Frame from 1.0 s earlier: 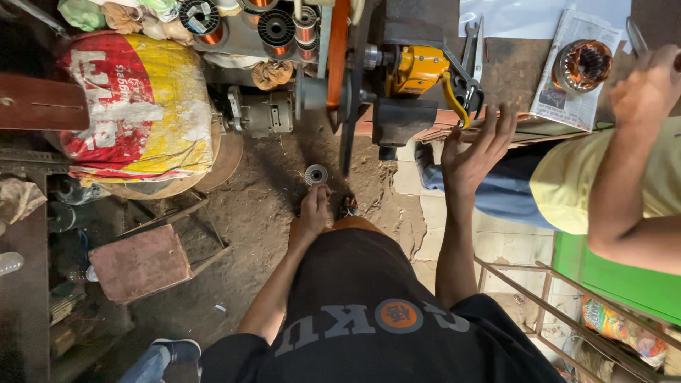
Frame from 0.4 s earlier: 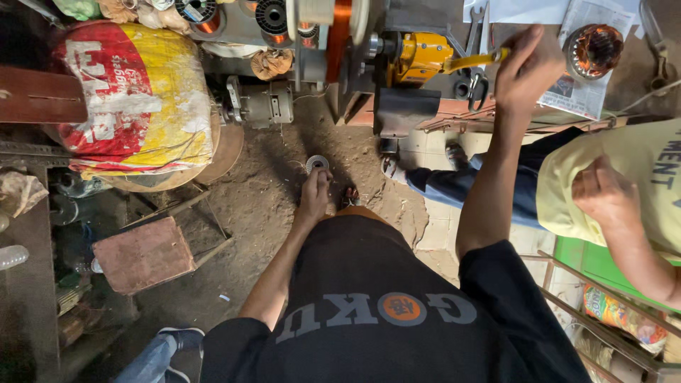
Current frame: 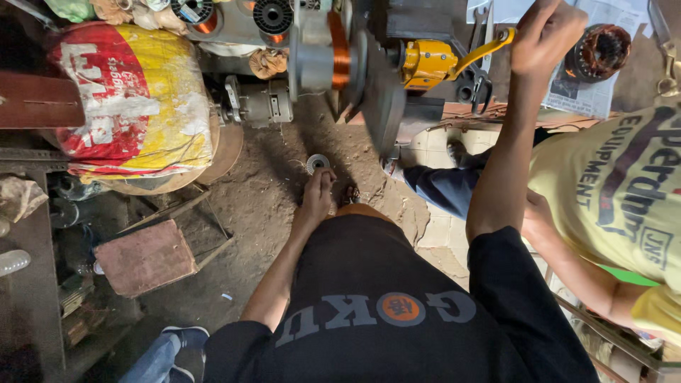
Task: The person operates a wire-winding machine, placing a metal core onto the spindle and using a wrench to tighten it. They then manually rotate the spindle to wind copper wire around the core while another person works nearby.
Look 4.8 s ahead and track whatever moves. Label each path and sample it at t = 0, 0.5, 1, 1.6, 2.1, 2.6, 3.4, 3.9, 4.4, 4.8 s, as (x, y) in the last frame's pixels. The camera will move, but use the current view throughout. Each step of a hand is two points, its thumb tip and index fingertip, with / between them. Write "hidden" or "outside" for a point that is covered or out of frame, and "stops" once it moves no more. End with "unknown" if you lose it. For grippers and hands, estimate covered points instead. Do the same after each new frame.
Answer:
yellow crank handle with wooden grip: (484, 51) (484, 44) (469, 42) (461, 62) (459, 63) (454, 63) (475, 72) stops
coil winding arm with two bobbins and copper coil: (349, 59) (349, 56) (345, 62) (345, 69) (346, 56) (351, 40) (367, 10) (359, 42) (349, 52) (352, 48)
left hand: (327, 173)/(332, 173) (329, 173)/(334, 174) (327, 170)/(332, 173) (326, 166)/(331, 170) (329, 167)/(333, 167) (331, 171)/(336, 170) (312, 173)/(332, 173) (343, 35)/(352, 28) (339, 58)/(349, 58) (341, 56)/(349, 54)
right hand: outside/(536, 30) outside/(534, 14) outside/(496, 23) (470, 18)/(469, 41) (456, 40)/(460, 54) (450, 60)/(457, 51) (349, 129)/(339, 120) (348, 154)/(344, 139) (344, 159)/(341, 149) (342, 171)/(338, 156)

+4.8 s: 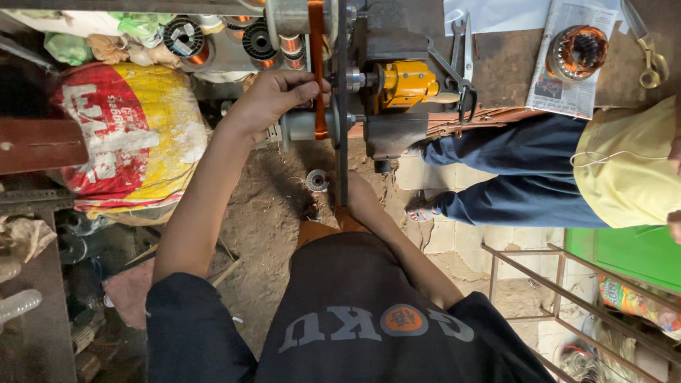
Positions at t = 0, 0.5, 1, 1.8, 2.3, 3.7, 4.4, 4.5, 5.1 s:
coil winding arm with two bobbins and copper coil: (330, 77) (330, 97) (344, 155) (394, 134) (426, 131) (384, 81) (386, 83) (388, 81) (389, 78)
left hand: (318, 87)/(326, 84) (324, 123)/(333, 115) (337, 181)/(340, 176) (385, 149)/(391, 140) (422, 142)/(429, 128) (374, 112)/(375, 104) (384, 114)/(375, 110) (391, 115)/(373, 113) (382, 115)/(377, 119)
right hand: (331, 192)/(327, 178) (491, 91)/(477, 82) outside (445, 33)/(447, 29) (448, 63)/(450, 61) (465, 55)/(470, 55) (467, 61)/(473, 61) (469, 64)/(476, 62) (483, 53)/(488, 51)

